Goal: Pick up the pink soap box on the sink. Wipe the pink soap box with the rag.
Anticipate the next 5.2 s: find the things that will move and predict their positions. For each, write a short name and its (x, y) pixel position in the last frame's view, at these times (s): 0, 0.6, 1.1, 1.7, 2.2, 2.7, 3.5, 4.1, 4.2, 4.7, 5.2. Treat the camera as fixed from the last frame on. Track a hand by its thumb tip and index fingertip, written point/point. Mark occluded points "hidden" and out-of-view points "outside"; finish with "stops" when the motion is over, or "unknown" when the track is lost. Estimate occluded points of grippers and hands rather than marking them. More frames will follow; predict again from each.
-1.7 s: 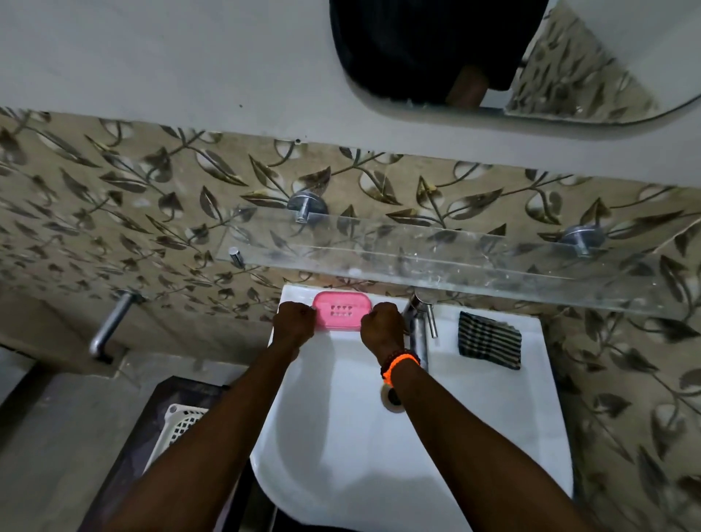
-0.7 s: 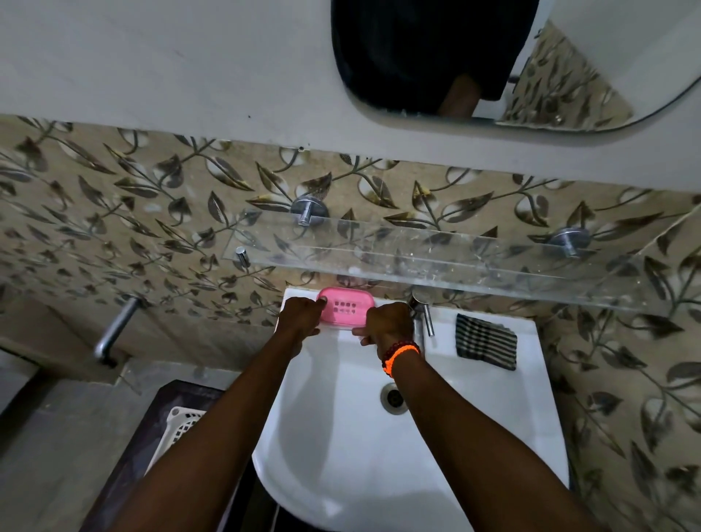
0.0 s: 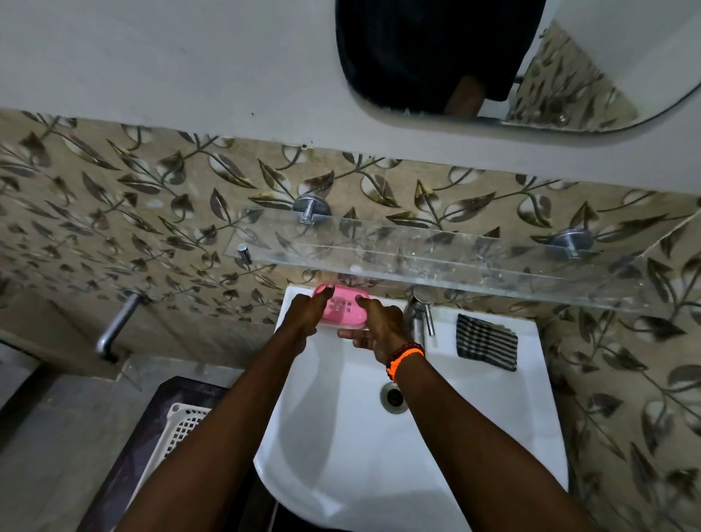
pink soap box: (343, 306) (344, 301) (345, 368) (351, 437) (355, 445) (372, 423) (349, 415) (356, 419) (351, 411) (352, 432) (347, 431)
black and white checkered rag: (486, 341) (486, 341) (486, 341) (486, 341) (499, 348) (471, 451) (363, 399) (377, 386) (373, 409) (380, 378) (375, 395)
left hand: (329, 284)/(320, 297) (324, 278)/(324, 295) (300, 348)/(327, 345) (311, 394)/(366, 402) (314, 401)/(371, 411) (330, 365)/(397, 389) (341, 355)/(386, 356) (344, 350)/(395, 360) (336, 341)/(384, 349) (345, 361)/(382, 363) (337, 357)/(375, 361)
right hand: (354, 300)/(355, 309) (360, 295)/(358, 304) (378, 383)/(389, 378) (519, 378)/(511, 355) (525, 347)/(529, 348) (491, 365)/(490, 376) (357, 415)/(366, 400) (366, 399)/(374, 382) (360, 419)/(367, 404) (366, 378)/(376, 407) (358, 397)/(374, 418)

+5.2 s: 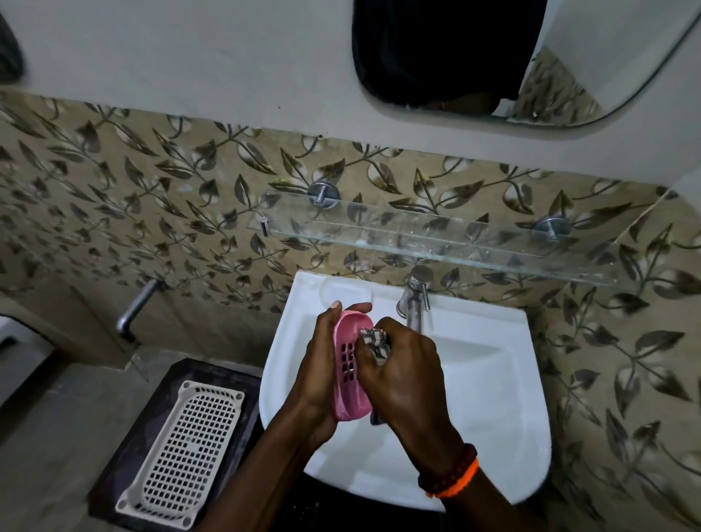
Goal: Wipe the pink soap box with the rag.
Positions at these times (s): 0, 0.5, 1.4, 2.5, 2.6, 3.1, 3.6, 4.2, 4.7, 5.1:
pink soap box: (350, 365) (352, 363) (356, 356) (352, 339) (352, 345) (344, 336) (351, 334) (362, 353) (357, 350) (344, 337)
black and white checkered rag: (376, 343) (375, 332) (380, 342) (375, 389) (382, 366) (374, 377) (383, 355) (386, 310) (384, 311) (377, 367)
left hand: (344, 302)/(376, 311) (350, 300)/(384, 315) (357, 291)/(390, 310) (327, 276)/(383, 300) (333, 280)/(388, 305) (320, 269)/(382, 296) (331, 263)/(374, 290) (343, 281)/(400, 306) (342, 280)/(397, 305) (320, 273)/(380, 294)
right hand: (361, 335)/(374, 349) (363, 322)/(368, 328) (375, 342)/(373, 335) (366, 387)/(352, 370) (378, 371)/(373, 354) (363, 385)/(362, 369) (354, 358)/(384, 371) (366, 315)/(381, 323) (360, 319)/(380, 325) (358, 378)/(369, 378)

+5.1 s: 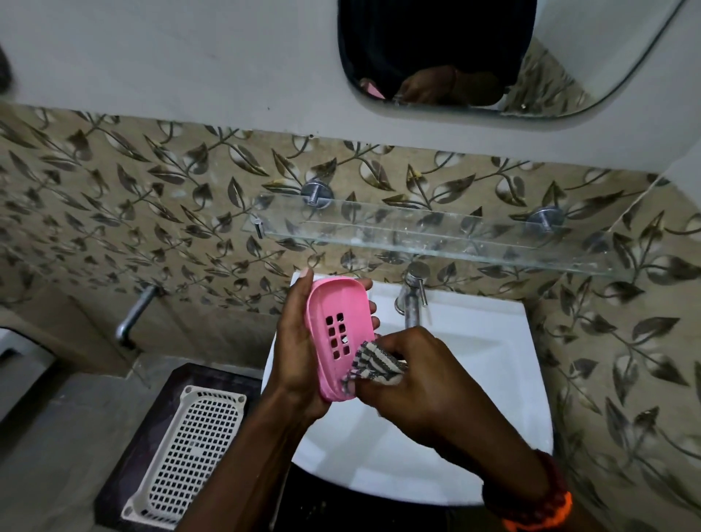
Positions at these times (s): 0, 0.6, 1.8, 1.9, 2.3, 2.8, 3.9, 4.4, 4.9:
pink soap box: (340, 337) (352, 343) (364, 336) (366, 339) (352, 342) (351, 341) (348, 355) (348, 361) (345, 347)
black and white checkered rag: (373, 365) (379, 383) (425, 313) (394, 323) (377, 349) (369, 321) (360, 346) (363, 354) (346, 374)
left hand: (314, 274)/(375, 293) (326, 278)/(390, 298) (340, 271)/(396, 298) (346, 270)/(405, 300) (343, 275)/(403, 306) (334, 275)/(387, 304) (346, 286)/(399, 314) (336, 282)/(403, 314) (356, 290)/(410, 316)
right hand: (354, 377)/(365, 377) (368, 387)/(353, 356) (415, 319)/(418, 297) (400, 337)/(395, 303) (369, 351)/(371, 320) (368, 312)/(369, 304) (353, 338)/(358, 326) (349, 345)/(358, 337) (344, 368)/(350, 352)

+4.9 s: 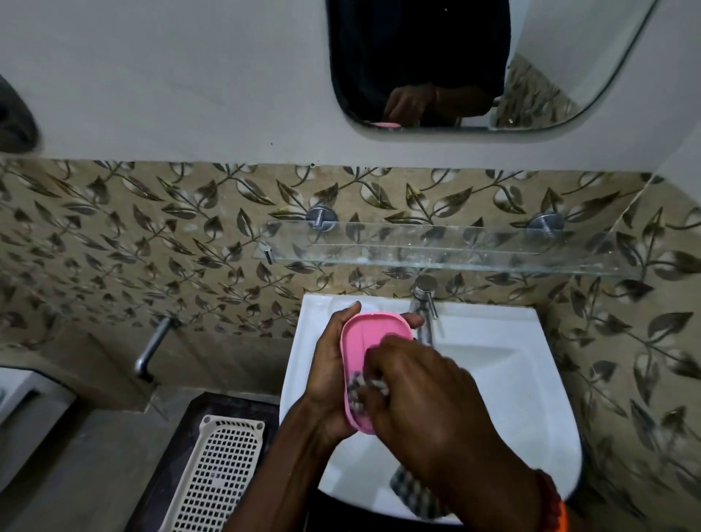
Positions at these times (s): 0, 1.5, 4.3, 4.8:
pink soap box: (359, 364) (357, 342) hidden hidden
black and white checkered rag: (363, 390) (399, 369) hidden (449, 398)
left hand: (366, 307)/(420, 329) (324, 281)/(385, 293) unknown
right hand: (360, 384)/(364, 368) (386, 364)/(404, 364) unknown

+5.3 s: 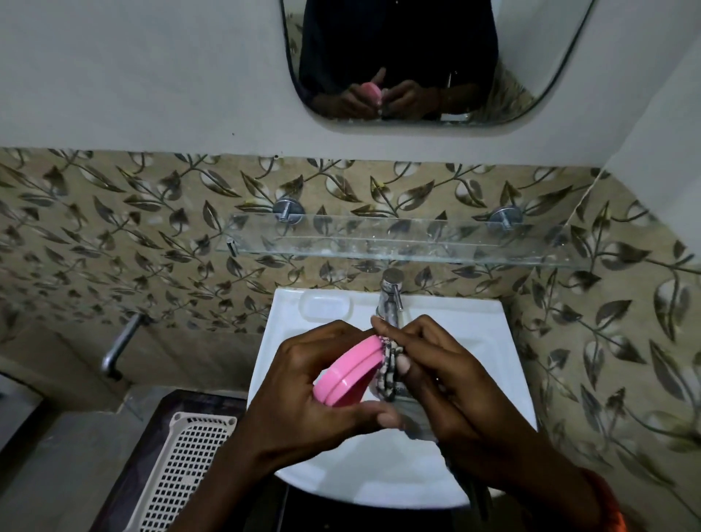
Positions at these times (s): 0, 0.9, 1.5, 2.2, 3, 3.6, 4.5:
pink soap box: (348, 372) (354, 350) (342, 353) (372, 356) (369, 360) (374, 363) (396, 351)
black and white checkered rag: (393, 378) (412, 372) (394, 372) (423, 345) (431, 355) (444, 403) (362, 410)
left hand: (394, 394)/(389, 359) (368, 344)/(383, 329) (358, 346)/(366, 324) (386, 360)/(393, 316) (365, 366)/(368, 329) (370, 373)/(383, 333) (385, 375)/(394, 327)
right hand: (397, 364)/(367, 321) (416, 348)/(401, 323) (406, 351)/(389, 324) (429, 343)/(412, 325) (451, 337)/(430, 311) (451, 342)/(432, 321) (375, 397)/(348, 362)

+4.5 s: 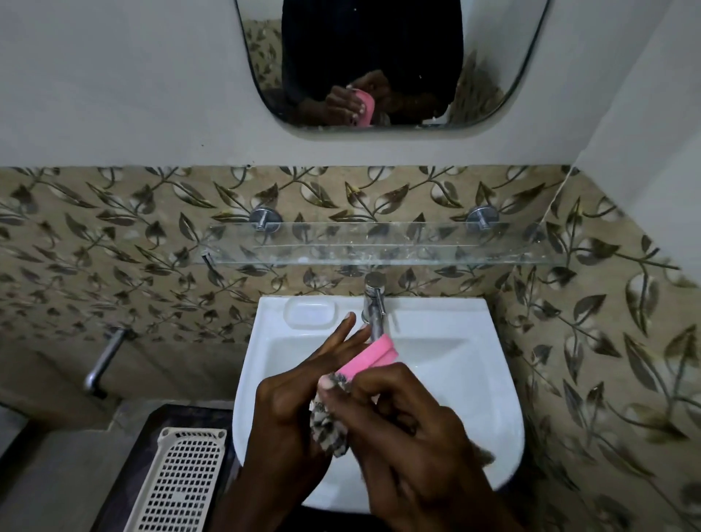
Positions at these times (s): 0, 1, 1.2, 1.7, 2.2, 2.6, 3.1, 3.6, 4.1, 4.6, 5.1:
pink soap box: (368, 359) (335, 380) (337, 378) (331, 374) (335, 372) (324, 391) (342, 398) (337, 395) (347, 430) (319, 415) (319, 359)
black and white checkered rag: (329, 422) (356, 413) (395, 415) (408, 460) (353, 480) (339, 376) (371, 362) (372, 369) (382, 338) (391, 349) (354, 389)
left hand: (356, 384)/(366, 333) (357, 382)/(362, 340) (336, 373)/(338, 334) (325, 345)/(338, 317) (278, 322)/(345, 308) (296, 324)/(370, 328) (297, 330)/(354, 312) (313, 330)/(353, 308) (363, 362)/(394, 348) (294, 330)/(362, 327) (294, 292)/(347, 303)
right hand: (343, 408)/(314, 373) (375, 380)/(354, 355) (402, 372)/(384, 351) (400, 411)/(392, 379) (363, 444)/(345, 424) (324, 376)/(322, 350) (370, 343)/(367, 349) (371, 352)/(375, 360) (377, 327)/(377, 319) (397, 337)/(393, 331) (357, 366)/(351, 350)

